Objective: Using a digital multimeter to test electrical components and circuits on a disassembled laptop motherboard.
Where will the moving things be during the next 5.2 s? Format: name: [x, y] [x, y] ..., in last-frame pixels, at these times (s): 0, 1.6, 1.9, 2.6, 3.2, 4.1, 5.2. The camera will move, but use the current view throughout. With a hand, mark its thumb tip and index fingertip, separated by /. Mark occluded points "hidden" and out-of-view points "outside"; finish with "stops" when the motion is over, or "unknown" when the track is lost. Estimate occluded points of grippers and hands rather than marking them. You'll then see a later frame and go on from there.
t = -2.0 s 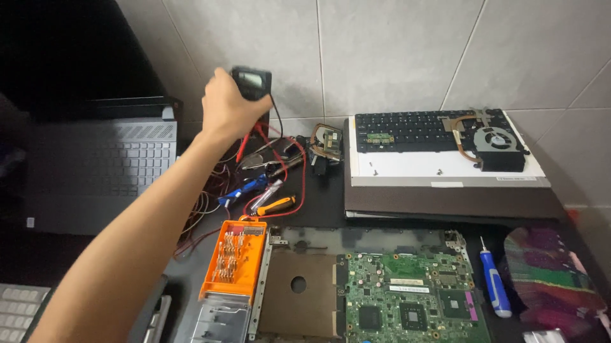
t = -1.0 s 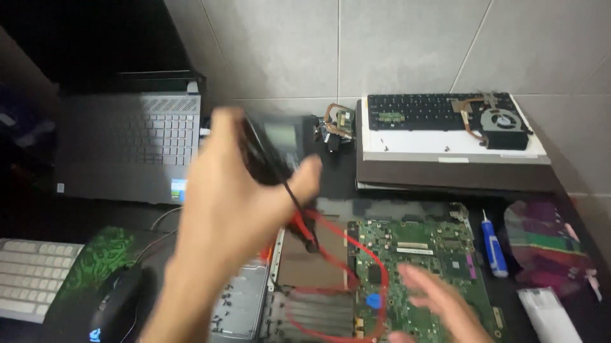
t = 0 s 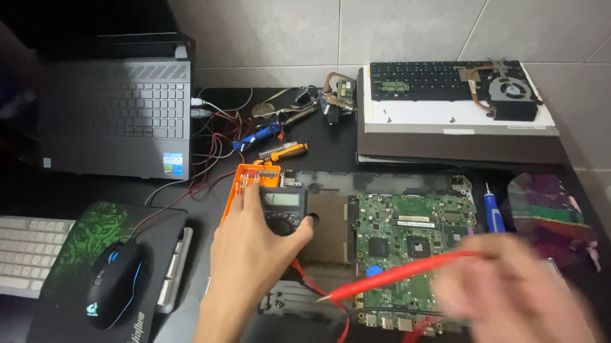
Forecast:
black digital multimeter: [281, 224] [314, 229] stops
red test probe: [396, 274] [407, 319] [547, 298] [454, 330] [435, 331] [410, 332] [461, 329]
black test probe: hidden hidden [305, 299] [289, 305] [272, 273] [298, 282] [341, 300]
left hand: [307, 219]/[267, 202] [375, 273]/[396, 286] outside/[310, 325] [230, 286]/[313, 270] [184, 265]/[273, 273] [291, 291]/[281, 275] [348, 300]/[352, 295]
right hand: [481, 243]/[473, 296] [497, 317]/[463, 315] [574, 326]/[562, 269] [432, 310]/[407, 300] [321, 310]/[323, 284] [393, 339]/outside [496, 308]/[484, 318]

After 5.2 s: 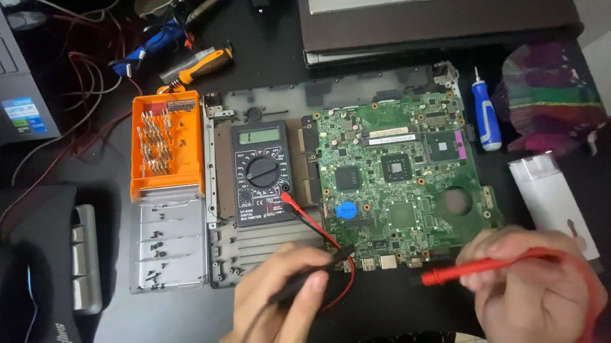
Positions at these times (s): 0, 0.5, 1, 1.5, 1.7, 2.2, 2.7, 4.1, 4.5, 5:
red test probe: [463, 272] [428, 239] [428, 243] [425, 241] stops
black test probe: [310, 276] [316, 268] [314, 269] [316, 266] stops
left hand: [321, 276]/[325, 264] [333, 266]/[339, 253] [336, 263]/[341, 253] [335, 262]/[339, 250] stops
right hand: [507, 241]/[493, 256] [424, 228]/[418, 220] [398, 233]/[395, 232] [395, 232]/[390, 232] stops

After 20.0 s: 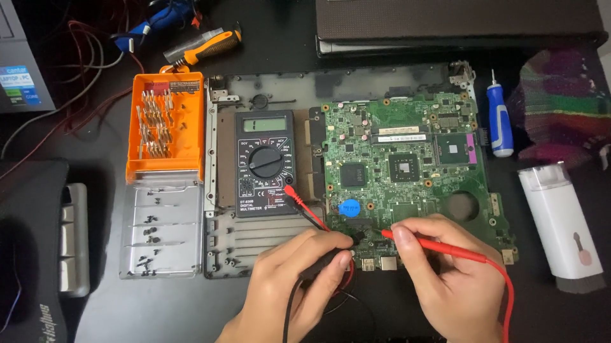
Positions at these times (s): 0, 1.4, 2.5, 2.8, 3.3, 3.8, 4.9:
red test probe: [433, 246] [419, 214] stops
black test probe: [326, 259] [330, 233] stops
left hand: [345, 257]/[349, 246] [341, 233]/[346, 218] stops
right hand: [402, 230]/[395, 234] [393, 208]/[390, 197] [391, 210]/[386, 200] stops

